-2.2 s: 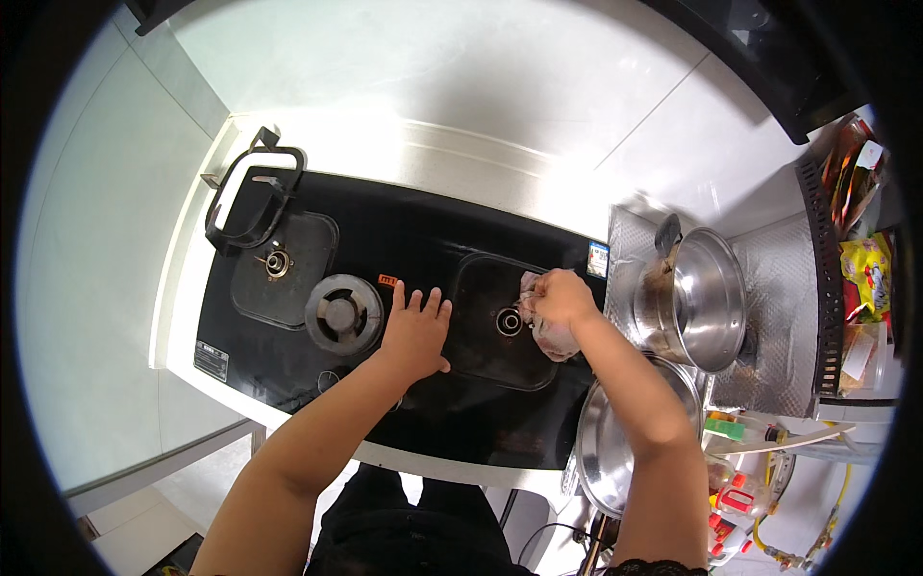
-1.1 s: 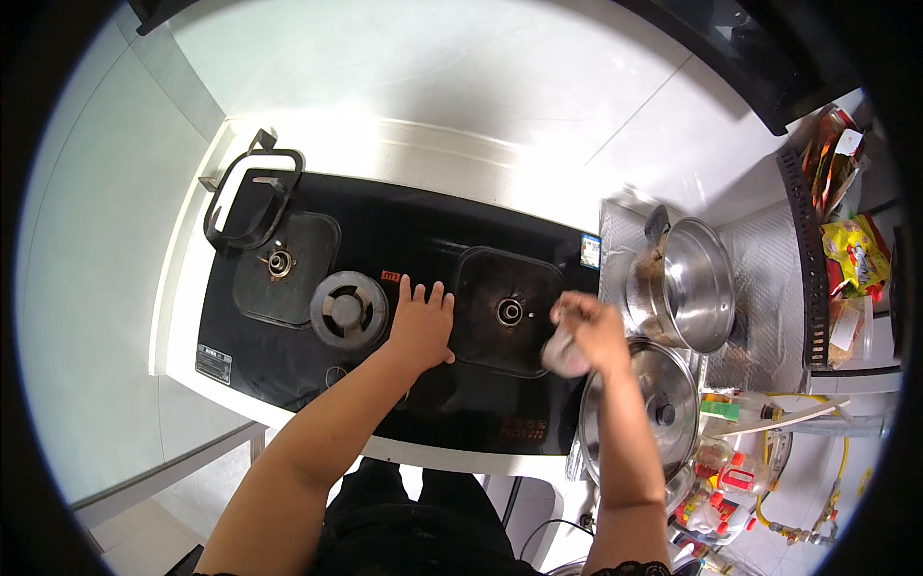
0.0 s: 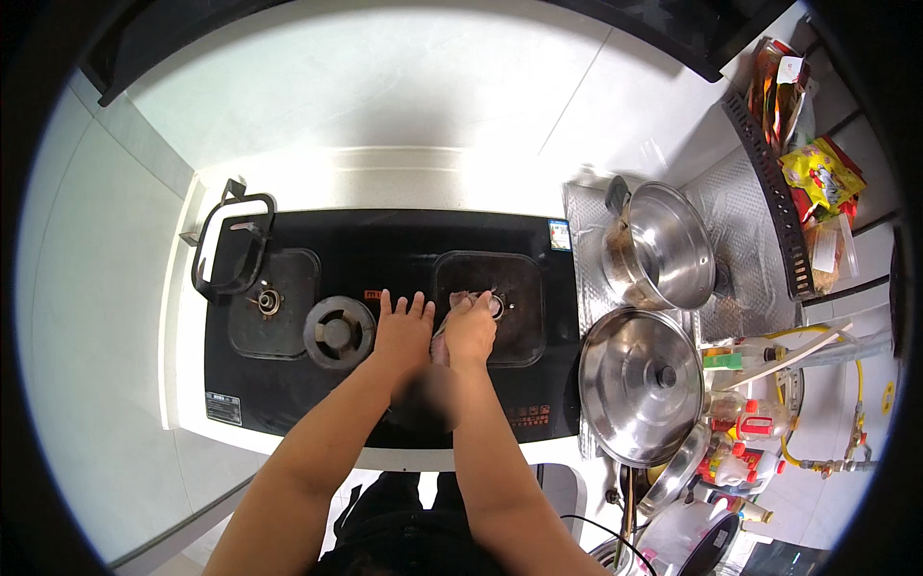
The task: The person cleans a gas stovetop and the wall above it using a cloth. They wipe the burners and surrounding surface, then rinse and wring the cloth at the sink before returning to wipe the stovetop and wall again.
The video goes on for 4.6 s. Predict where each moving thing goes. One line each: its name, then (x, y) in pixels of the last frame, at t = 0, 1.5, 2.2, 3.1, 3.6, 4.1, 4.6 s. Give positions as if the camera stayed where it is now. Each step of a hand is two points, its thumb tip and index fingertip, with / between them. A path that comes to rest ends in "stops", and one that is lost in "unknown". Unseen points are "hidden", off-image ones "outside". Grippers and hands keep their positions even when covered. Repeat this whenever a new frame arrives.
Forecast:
pinkish-gray cleaning cloth: (453, 320) (473, 330) (491, 337) (487, 341) (450, 326) (456, 312) (470, 359)
right hand: (465, 299)/(489, 293) (472, 343)/(478, 314) (492, 339)/(493, 333) (484, 340)/(488, 330) (462, 301)/(491, 292) (450, 307)/(461, 306) (490, 318)/(504, 299)

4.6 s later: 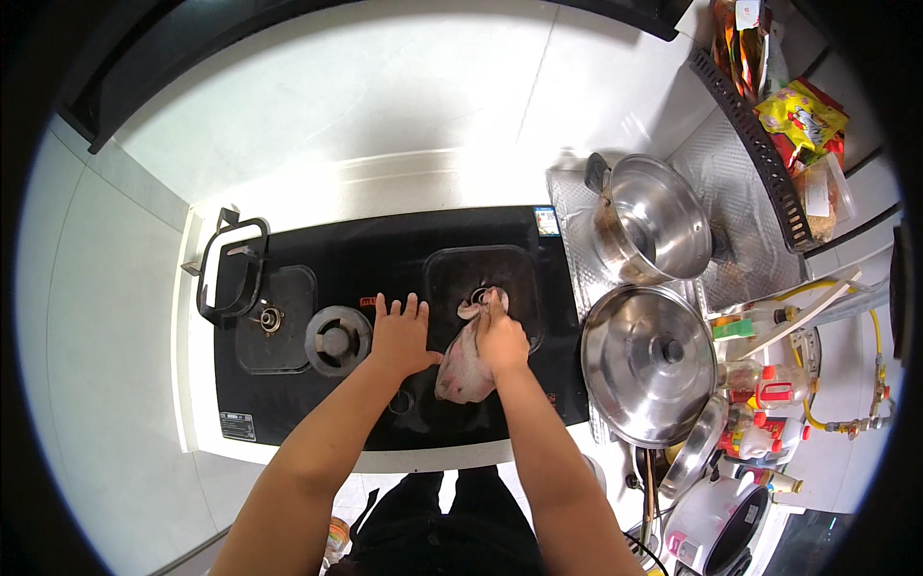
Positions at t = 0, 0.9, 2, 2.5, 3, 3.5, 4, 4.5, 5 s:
pinkish-gray cleaning cloth: (469, 356) (495, 364) (489, 378) (486, 371) (512, 343) (522, 312) (523, 328) (522, 322) (537, 287)
right hand: (484, 313)/(497, 293) (504, 328)/(503, 310) (492, 354)/(502, 338) (487, 343)/(497, 333) (520, 302)/(530, 309) (515, 274)/(514, 265) (513, 298)/(516, 299) (507, 286)/(512, 288) (549, 296)/(541, 268)

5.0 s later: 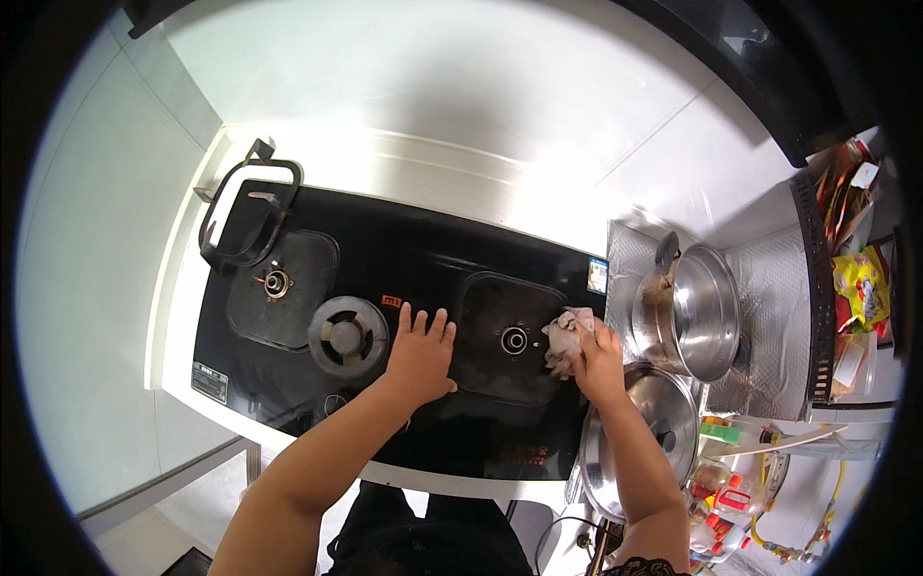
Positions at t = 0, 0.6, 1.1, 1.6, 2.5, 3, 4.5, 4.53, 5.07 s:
pinkish-gray cleaning cloth: (567, 340) (435, 253) (456, 258) (460, 257) (430, 365) (441, 299) (446, 402) (440, 404) (515, 407)
left hand: (451, 384)/(449, 323) (447, 384)/(446, 325) (450, 383)/(448, 326) (447, 385)/(444, 335) (412, 395)/(414, 377) (406, 390)/(408, 345) (404, 427)/(417, 374) stops
right hand: (575, 352)/(578, 323) (443, 260)/(438, 243) (464, 267)/(462, 245) (474, 255)/(479, 235) (439, 382)/(432, 352) (452, 308)/(447, 284) (447, 416)/(447, 394) (454, 415)/(455, 392) (517, 408)/(539, 393)

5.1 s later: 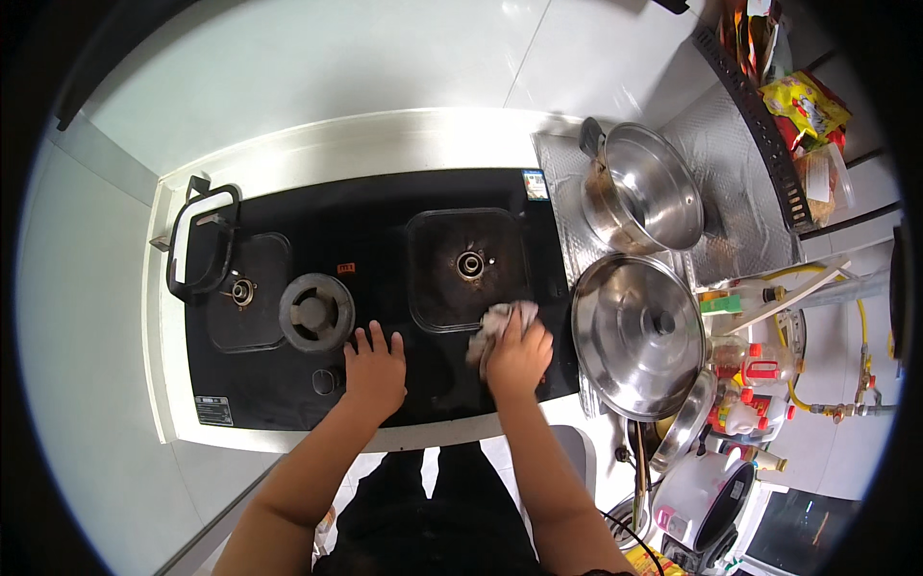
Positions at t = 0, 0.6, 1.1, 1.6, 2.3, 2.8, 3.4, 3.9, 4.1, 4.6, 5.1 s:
pinkish-gray cleaning cloth: (498, 333) (495, 347) (502, 303) (525, 233) (519, 336) (510, 339) (463, 371) (455, 374) (453, 355) (526, 399) (487, 414)
left hand: (397, 390)/(393, 334) (396, 391)/(392, 335) (395, 389)/(390, 333) (394, 393)/(387, 337) (394, 385)/(389, 331) (392, 384)/(388, 329) (461, 436)/(465, 421) (453, 437)/(474, 439) (452, 433)/(475, 432) (448, 416)/(478, 415) (423, 429)/(451, 427)
right hand: (499, 334)/(515, 311) (497, 340)/(517, 315) (509, 297)/(523, 277) (530, 229)/(533, 209) (524, 332)/(530, 307) (506, 353)/(513, 325) (465, 389)/(460, 370) (471, 382)/(452, 370) (460, 372)/(442, 367) (528, 407)/(530, 390) (489, 426)/(486, 409)

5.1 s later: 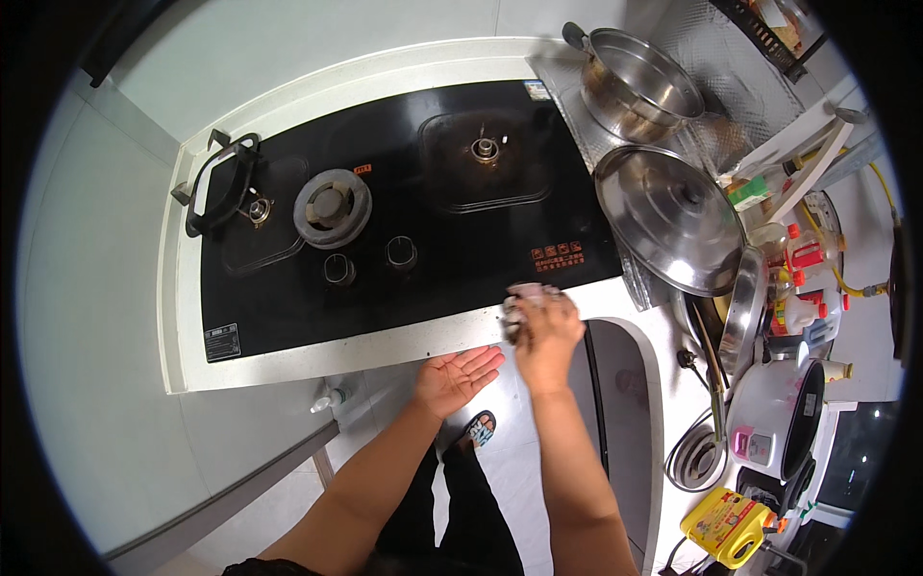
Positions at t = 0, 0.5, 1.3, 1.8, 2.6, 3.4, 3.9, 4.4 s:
pinkish-gray cleaning cloth: (525, 310) (475, 248) (439, 236) (503, 311) (495, 430) outside outside outside
left hand: (455, 349)/(487, 344) (430, 353)/(460, 351) (423, 354)/(455, 352) (425, 353)/(455, 351) (439, 391)/(470, 398) outside outside outside
right hand: (529, 327)/(523, 301) (478, 271)/(462, 251) (450, 258)/(435, 235) (499, 336)/(492, 308) (499, 437)/(494, 419) outside outside outside

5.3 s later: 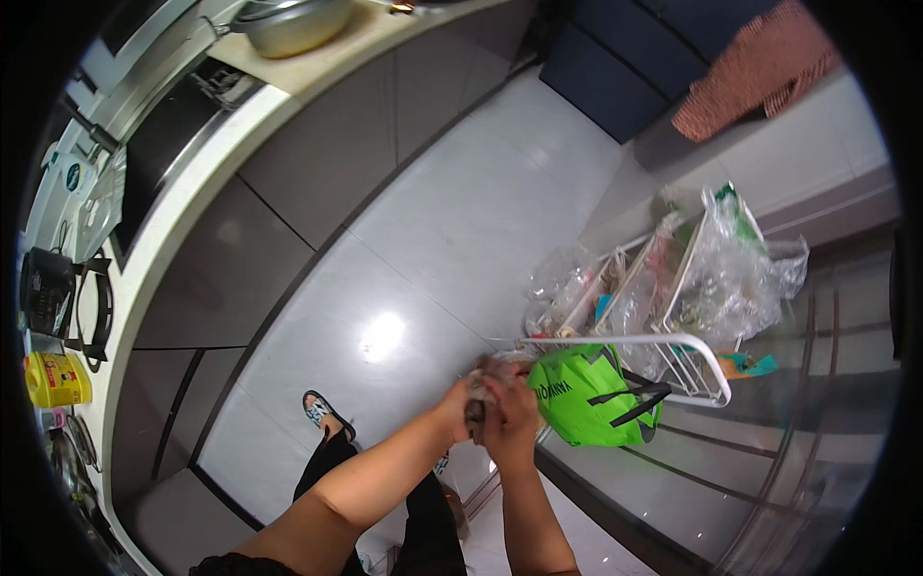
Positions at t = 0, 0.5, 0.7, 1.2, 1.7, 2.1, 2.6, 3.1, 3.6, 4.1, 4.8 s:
pinkish-gray cleaning cloth: (485, 399) (178, 209) (165, 158) (172, 154) (161, 153) (156, 155) (163, 158) (169, 160) (173, 160) (183, 165) (185, 168)
left hand: (489, 362)/(513, 369) (165, 206)/(200, 197) (124, 203)/(138, 198) (136, 169)/(141, 168) (96, 163)/(93, 159) (94, 166)/(91, 162) (157, 160)/(163, 160) (157, 165)/(161, 159) (158, 164)/(186, 156) (171, 168)/(179, 166) (161, 179)/(183, 168)
right hand: (506, 401)/(499, 375) (176, 218)/(168, 181) (165, 157)/(173, 134) (170, 142)/(170, 140) (157, 143)/(160, 142) (153, 142)/(158, 139) (161, 146)/(160, 137) (172, 141)/(177, 141) (161, 142)/(165, 148) (179, 146)/(186, 147) (182, 154)/(185, 157)

